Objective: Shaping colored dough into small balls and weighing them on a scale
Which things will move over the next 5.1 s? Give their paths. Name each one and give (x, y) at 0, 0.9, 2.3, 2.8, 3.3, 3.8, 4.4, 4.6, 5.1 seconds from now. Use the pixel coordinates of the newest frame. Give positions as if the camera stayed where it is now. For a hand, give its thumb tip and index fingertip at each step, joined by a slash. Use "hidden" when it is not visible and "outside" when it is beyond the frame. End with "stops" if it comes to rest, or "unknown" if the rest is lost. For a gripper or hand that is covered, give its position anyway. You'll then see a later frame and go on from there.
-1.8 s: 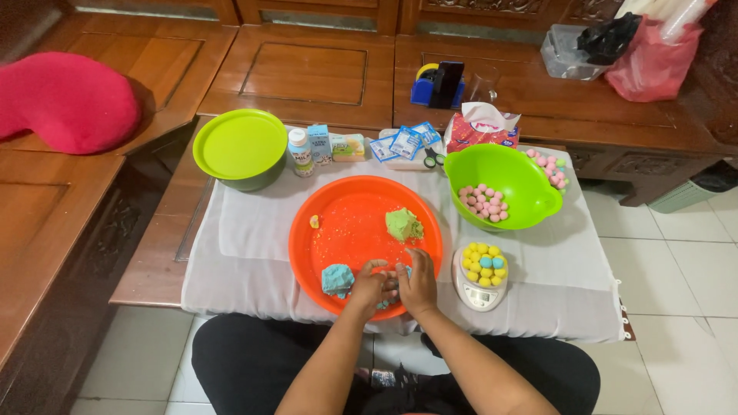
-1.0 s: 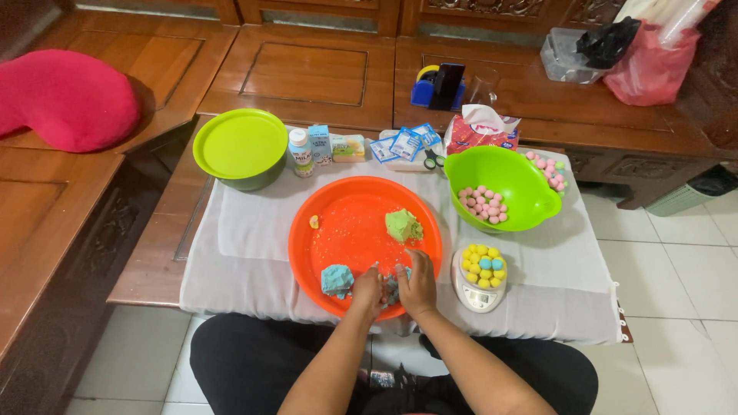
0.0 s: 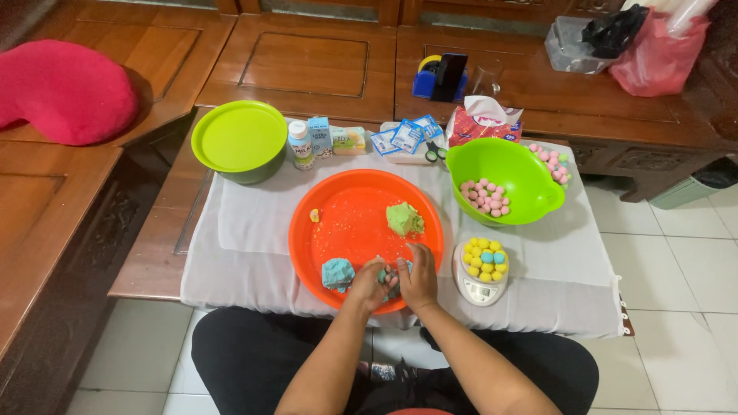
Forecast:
small blue dough ball: (382, 276) hidden hidden hidden hidden hidden hidden (377, 265) (392, 262)
left hand: (382, 260)/(384, 260) (382, 252)/(382, 245) (375, 255)/(387, 276) (335, 256)/(351, 278) (331, 256)/(346, 275) (349, 264)/(354, 267) (369, 255)/(371, 260) (376, 248)/(382, 253) (385, 255)/(391, 260)
right hand: (399, 258)/(406, 243) (401, 266)/(407, 264) (394, 271)/(393, 270) (368, 267)/(371, 264) (363, 303)/(362, 306) (389, 301)/(394, 298) (387, 279)/(391, 275) (393, 269)/(394, 261) (391, 267)/(390, 258)

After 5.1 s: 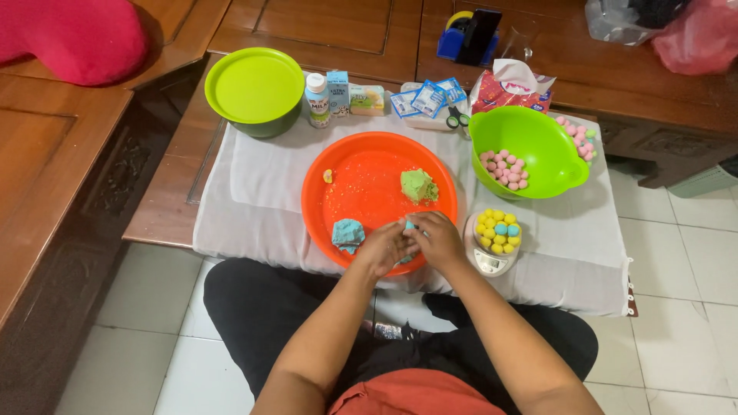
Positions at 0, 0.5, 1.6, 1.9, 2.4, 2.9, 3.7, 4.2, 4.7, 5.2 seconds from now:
small blue dough ball: (409, 226) (408, 221) (410, 214) (408, 213) (405, 211) (403, 212) (404, 211) (405, 215) stops
left hand: (403, 218)/(408, 225) (402, 210)/(406, 222) (402, 205)/(410, 219) (405, 209)/(410, 219) (399, 205)/(403, 212) (393, 203)/(400, 215) (391, 200)/(400, 214) (395, 200)/(405, 216) (398, 196)/(407, 211) (406, 206)/(408, 215)
right hand: (409, 231)/(409, 221) (407, 226)/(408, 215) (403, 220)/(409, 204) (408, 219)/(408, 210) (402, 219)/(404, 203) (402, 219)/(402, 203) (403, 216)/(403, 201) (410, 213)/(409, 207) (407, 216)/(411, 198) (410, 218)/(410, 207)

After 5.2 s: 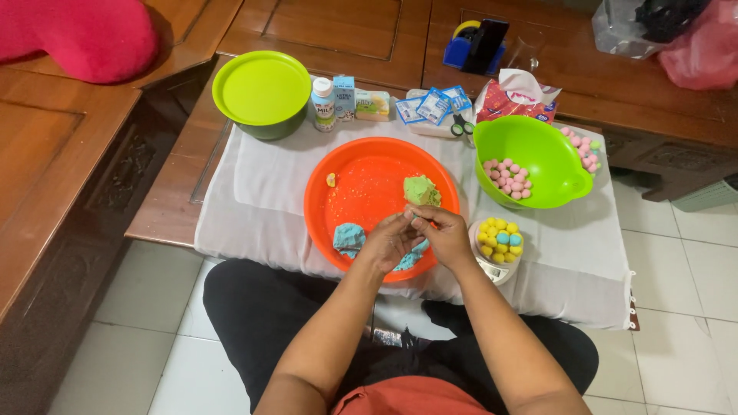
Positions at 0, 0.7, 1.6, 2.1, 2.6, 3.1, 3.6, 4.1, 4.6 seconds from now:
small blue dough ball: (413, 215) (413, 218) (507, 213) (516, 222) (514, 221) (512, 223) stops
left hand: (410, 207)/(411, 217) (403, 208)/(413, 221) (390, 207)/(414, 227) (395, 214)/(410, 229) (395, 215)/(410, 229) (391, 215)/(405, 227) (387, 216)/(397, 226) (388, 214)/(391, 222) (383, 217)/(396, 234)
right hand: (413, 220)/(413, 209) (411, 225)/(415, 208) (502, 220)/(514, 200) (516, 227)/(515, 215) (512, 225)/(512, 212) (517, 219)/(519, 207) (408, 249)/(410, 249) (413, 252)/(410, 255) (415, 230)/(414, 223)

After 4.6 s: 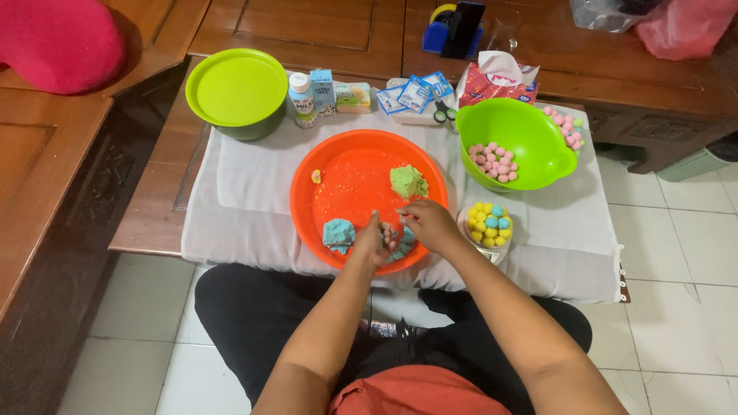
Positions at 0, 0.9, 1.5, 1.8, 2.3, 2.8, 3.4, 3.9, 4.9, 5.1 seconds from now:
left hand: (371, 210)/(384, 227) (351, 210)/(359, 221) (375, 215)/(382, 224) (382, 207)/(391, 222) (389, 218)/(394, 230) (386, 219)/(388, 220) (343, 209)/(349, 223) (386, 218)/(391, 230) (391, 226)/(394, 226) (398, 226)/(396, 225)
right hand: (402, 221)/(401, 215) (383, 247)/(382, 250) (390, 228)/(387, 223) (392, 233)/(387, 224) (410, 223)/(417, 234) (407, 213)/(409, 217) (385, 243)/(381, 231) (406, 226)/(402, 209) (408, 215)/(409, 206) (409, 217)/(411, 207)

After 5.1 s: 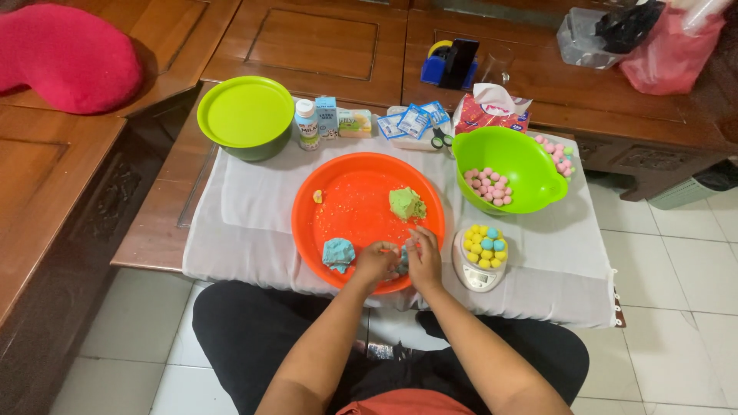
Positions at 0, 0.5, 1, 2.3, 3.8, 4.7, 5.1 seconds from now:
small blue dough ball: hidden (382, 252) hidden hidden hidden hidden (359, 241)
left hand: (397, 249)/(395, 248) (378, 236)/(390, 245) (387, 249)/(391, 251) (381, 246)/(391, 244) (387, 229)/(398, 251) (379, 244)/(380, 232) (355, 228)/(356, 224)
right hand: (408, 240)/(410, 230) (405, 241)/(408, 232) (405, 242)/(409, 232) (423, 231)/(415, 230) (396, 253)/(395, 247) (402, 261)/(405, 256) (392, 257)/(386, 249)

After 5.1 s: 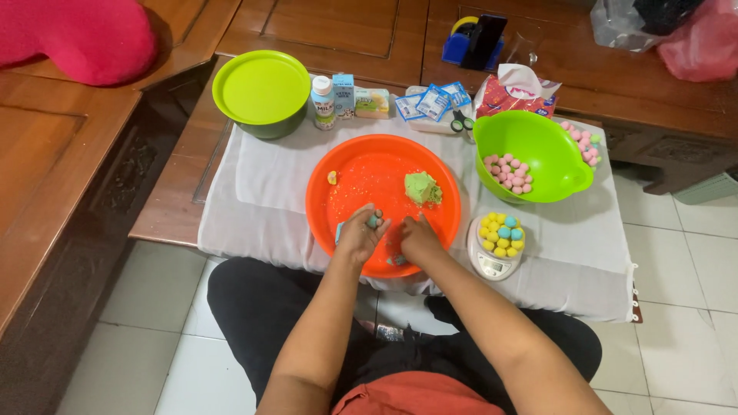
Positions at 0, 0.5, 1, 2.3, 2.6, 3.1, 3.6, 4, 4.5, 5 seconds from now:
small blue dough ball: (374, 221) (367, 215) hidden hidden hidden hidden (404, 227) (411, 222) (409, 214) (410, 213)
left hand: (370, 208)/(371, 204) (358, 197)/(366, 213) (396, 207)/(403, 217) (406, 215)/(413, 236) (391, 222)/(402, 221) (387, 216)/(397, 217) (397, 206)/(407, 221) (407, 212)/(407, 222) (401, 204)/(404, 218) (402, 202)/(409, 219)
right hand: (406, 239)/(401, 231) (387, 259)/(387, 253) (403, 250)/(415, 253) (413, 233)/(411, 228) (421, 247)/(416, 243) (420, 240)/(421, 237) (405, 240)/(404, 217) (408, 229)/(408, 215) (408, 221)/(410, 207) (410, 217)/(411, 205)

